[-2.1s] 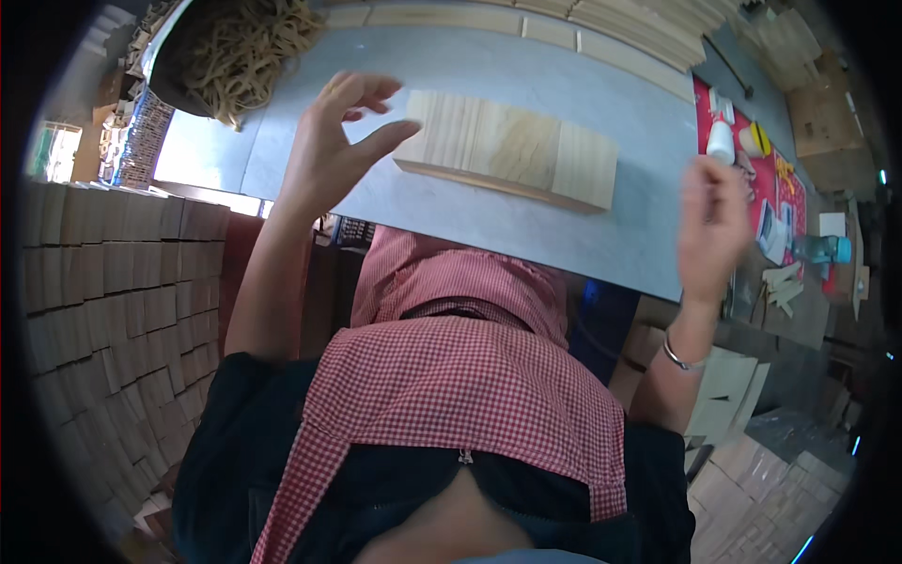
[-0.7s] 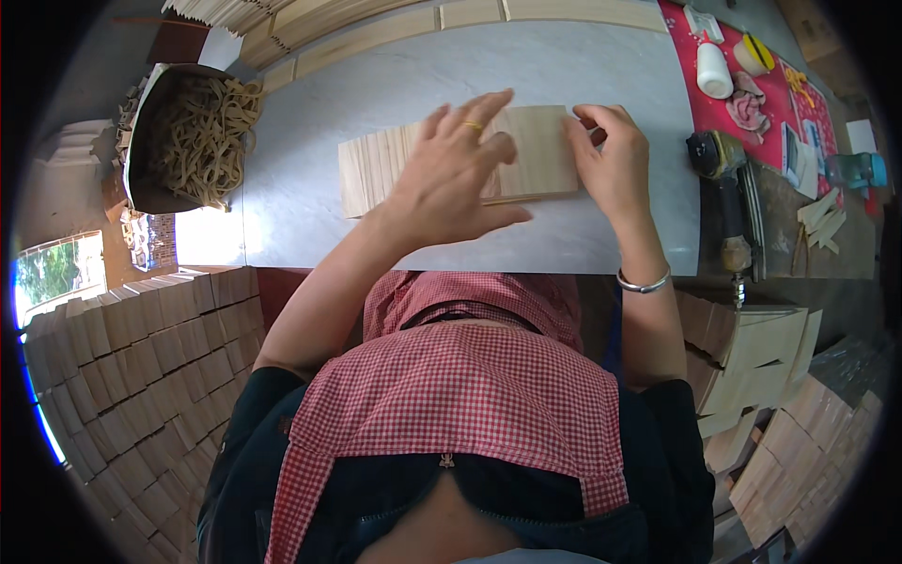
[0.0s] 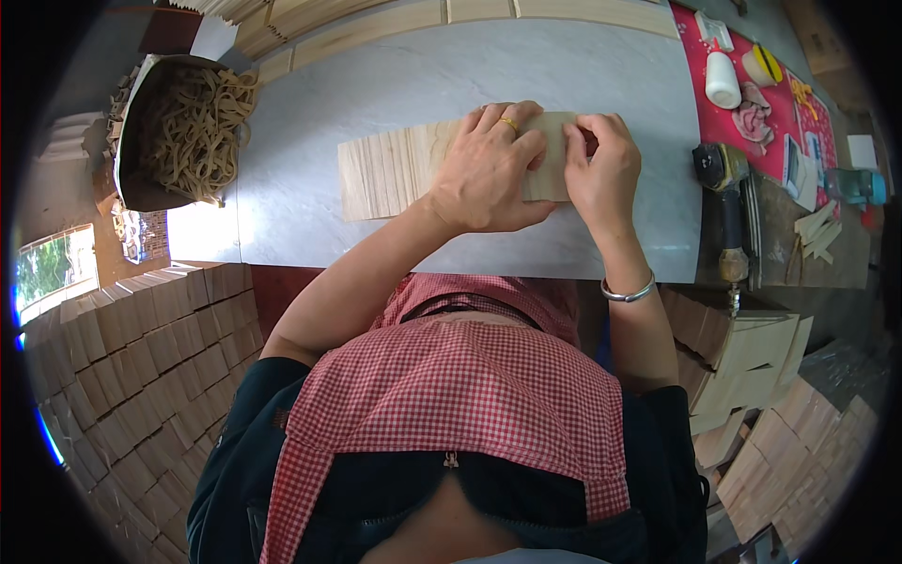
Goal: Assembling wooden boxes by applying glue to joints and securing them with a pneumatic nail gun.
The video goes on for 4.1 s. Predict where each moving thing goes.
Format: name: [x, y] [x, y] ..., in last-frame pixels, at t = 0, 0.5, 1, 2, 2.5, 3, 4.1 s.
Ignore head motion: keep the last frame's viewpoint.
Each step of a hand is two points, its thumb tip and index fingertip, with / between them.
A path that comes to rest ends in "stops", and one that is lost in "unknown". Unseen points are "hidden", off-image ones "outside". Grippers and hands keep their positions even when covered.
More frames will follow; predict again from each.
yellow pneumatic nail gun: [726, 202] [726, 202] [726, 202] [726, 202] [726, 202] [738, 187] [666, 246]
left hand: [545, 196]/[525, 164] [537, 191]/[523, 162] [542, 194]/[524, 162] [547, 187]/[531, 155] [550, 187]/[538, 148] [556, 180]/[542, 147] [559, 182]/[552, 139]
right hand: [573, 130]/[576, 132] [579, 184]/[580, 188] [576, 141]/[578, 140] [595, 205]/[593, 202] [617, 204]/[622, 189] [730, 208]/[746, 200] [651, 278]/[655, 266]

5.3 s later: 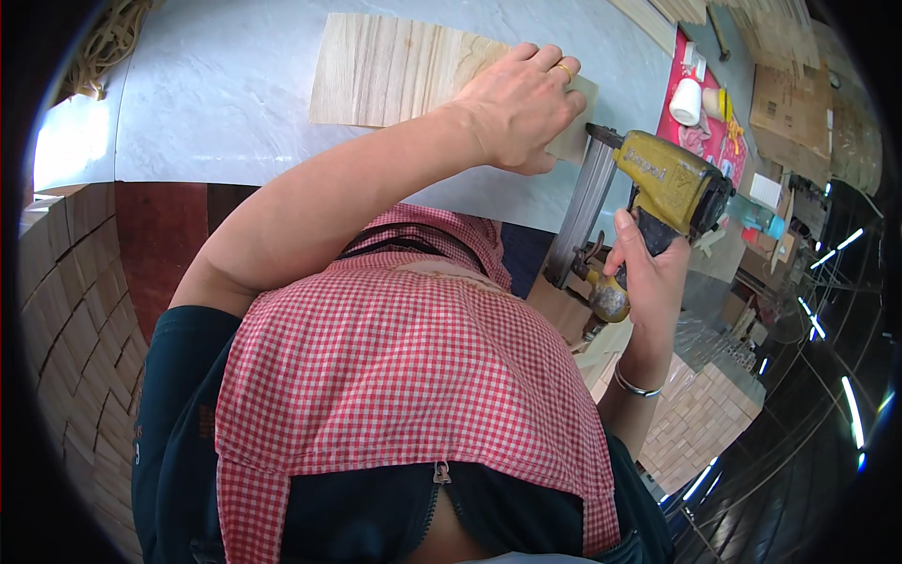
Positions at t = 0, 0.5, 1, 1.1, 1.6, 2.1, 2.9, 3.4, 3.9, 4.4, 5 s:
yellow pneumatic nail gun: [651, 204] [667, 256] [677, 289] [687, 292] [667, 216] [652, 203] [657, 204] [659, 208] [665, 221] stops
silver strip of nails: hidden hidden hidden hidden hidden hidden [706, 166] [671, 173] [643, 175] [636, 164] [633, 159]
left hand: [543, 140]/[554, 101] [584, 197]/[596, 159] [595, 278]/[591, 267] [573, 260]/[564, 244] [564, 269]/[549, 265] [549, 248]/[537, 257] [543, 251]/[535, 245] [555, 260]/[550, 260] [573, 272]/[554, 250] [574, 273]/[550, 247] [577, 279]/[552, 248]
right hand: [621, 216]/[621, 222] [652, 250]/[640, 259] [660, 282]/[647, 282] [676, 283]/[660, 285] [658, 206]/[639, 213] [692, 180]/[690, 182] [697, 181]/[695, 179] [667, 191]/[675, 182] [637, 192]/[643, 180] [629, 180]/[635, 171] [623, 170]/[630, 162]

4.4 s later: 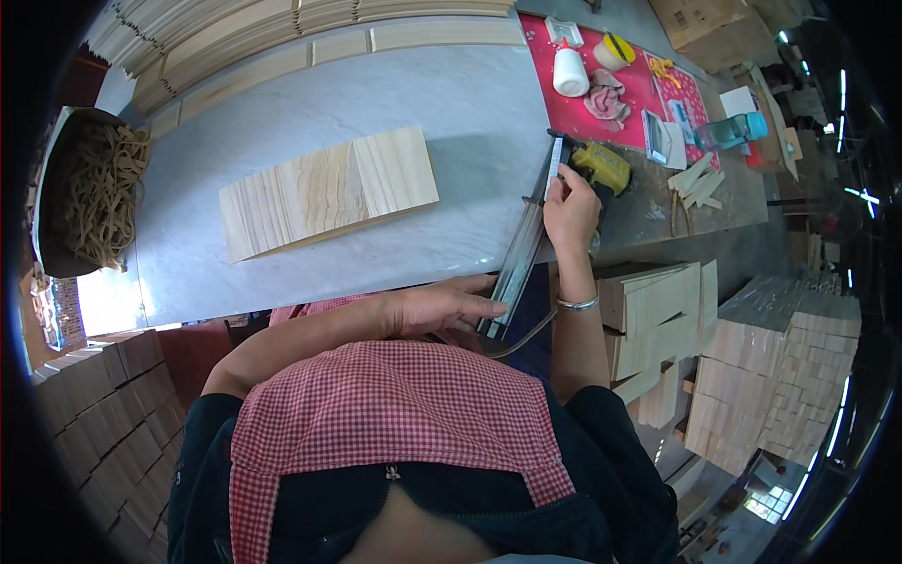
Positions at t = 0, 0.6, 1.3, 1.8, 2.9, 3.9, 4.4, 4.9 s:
yellow pneumatic nail gun: [578, 197] [579, 198] [577, 199] [577, 198] [604, 205] [612, 197] [645, 235] [686, 195]
left hand: [504, 303]/[504, 290] [506, 307]/[504, 290] [507, 308]/[504, 290] [506, 309]/[503, 290] [503, 280]/[502, 252] [481, 295]/[479, 276] [513, 267]/[512, 265] [522, 248]/[527, 234]
right hand: [555, 184]/[559, 172] [540, 179]/[545, 167] [567, 181]/[567, 181] [552, 179]/[557, 172] [602, 225]/[603, 224] [593, 215]/[591, 212] [610, 240]/[602, 248] [671, 193]/[665, 205]

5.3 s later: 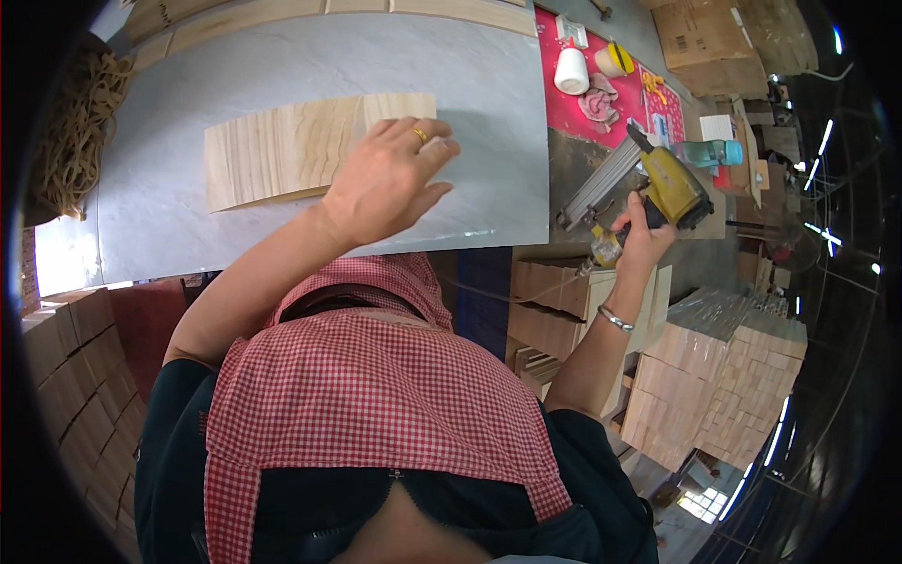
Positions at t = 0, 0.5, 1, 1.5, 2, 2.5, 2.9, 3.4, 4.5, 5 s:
shallow wooden box: [321, 148] [321, 148] [321, 148] [322, 144] [326, 147] [327, 147] [325, 147] [325, 150] [320, 165] [342, 157]
yellow pneumatic nail gun: [650, 193] [629, 190] [629, 178] [536, 201] [530, 201] [525, 194] [527, 159] [524, 157] [495, 113] [532, 175]
left hand: [443, 189]/[452, 152] [439, 193]/[442, 138] [459, 262]/[473, 220] [409, 163]/[401, 90] [409, 163]/[402, 94] [409, 161]/[403, 95] [409, 162]/[401, 97] [409, 165]/[402, 97] [391, 191]/[387, 102] [240, 208]/[237, 131]
right hand: [636, 195]/[636, 198] [617, 193]/[619, 193] [624, 174]/[617, 181] [524, 222]/[537, 209] [512, 224]/[525, 216] [509, 212]/[522, 207] [507, 182]/[523, 188] [507, 179]/[521, 183] [486, 144]/[503, 151] [517, 200]/[524, 184]

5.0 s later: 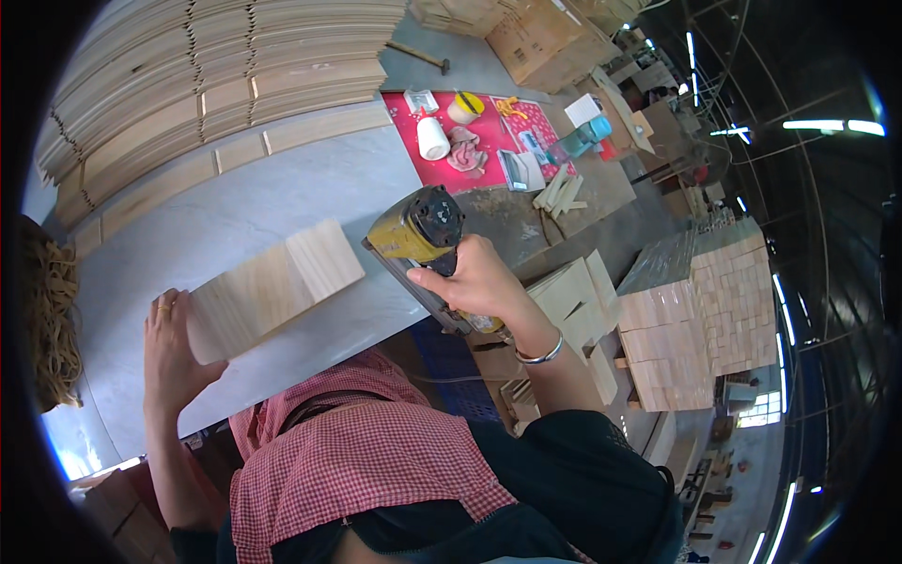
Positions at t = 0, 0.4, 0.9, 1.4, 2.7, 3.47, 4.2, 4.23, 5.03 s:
shallow wooden box: [276, 290] [312, 264] [306, 268] [304, 269] [280, 283] [274, 287] [269, 290] [269, 290] [277, 286]
yellow pneumatic nail gun: [424, 248] [425, 269] [426, 277] [418, 277] [343, 328] [315, 305] [285, 249] [283, 248] [351, 195]
left hand: [213, 360]/[187, 296] [267, 335]/[235, 274] [269, 322]/[242, 262] [271, 325]/[243, 262] [274, 333]/[241, 263] [281, 334]/[226, 263] [282, 332]/[208, 298] [282, 332]/[209, 298] [283, 331]/[232, 290]
right hand: [421, 273]/[422, 258] [422, 293]/[422, 274] [425, 298]/[432, 291] [416, 299]/[423, 285] [345, 358]/[352, 328] [314, 338]/[330, 312] [295, 283]/[310, 255] [293, 279]/[308, 252] [354, 218]/[369, 206]

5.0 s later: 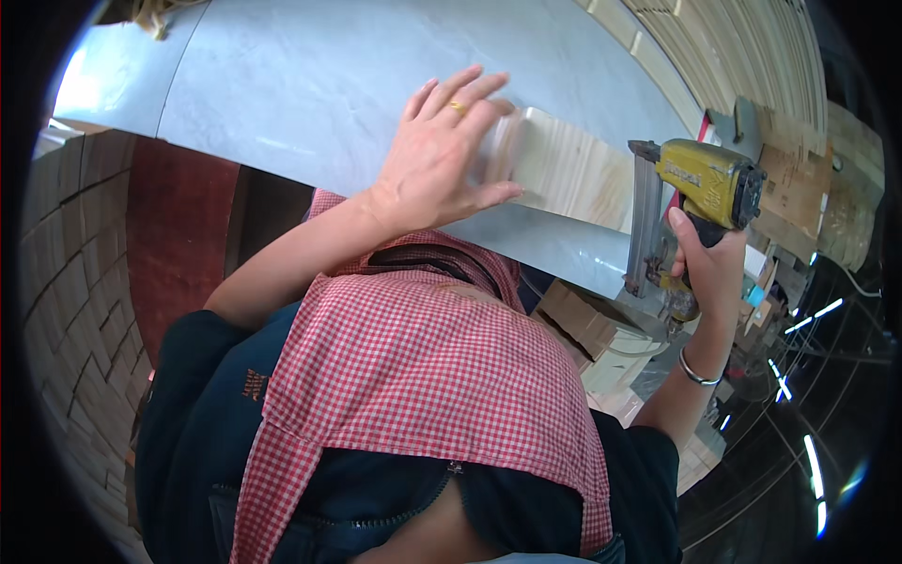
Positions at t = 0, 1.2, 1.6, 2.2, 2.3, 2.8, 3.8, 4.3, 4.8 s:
shallow wooden box: [575, 172] [575, 173] [616, 176] [500, 102] [508, 102] [513, 101] [518, 112] [514, 89] [505, 122]
yellow pneumatic nail gun: [691, 200] [691, 216] [699, 268] [669, 284] [663, 286] [663, 286] [663, 286] [663, 286] hidden
left hand: [512, 192]/[514, 111] [562, 199]/[582, 160] [588, 163]/[583, 144] [468, 84]/[435, 31] [477, 108]/[438, 32] [479, 147]/[446, 36] [487, 138]/[447, 34] [420, 100]/[418, 64] [412, 161]/[424, 154]
right hand: [674, 214]/[681, 213] [668, 226]/[668, 235] [674, 276]/[691, 270] [639, 228]/[647, 217] [578, 195]/[577, 177] [479, 150]/[470, 151] [487, 175]/[494, 162] [440, 191]/[490, 153] [512, 170]/[521, 144]

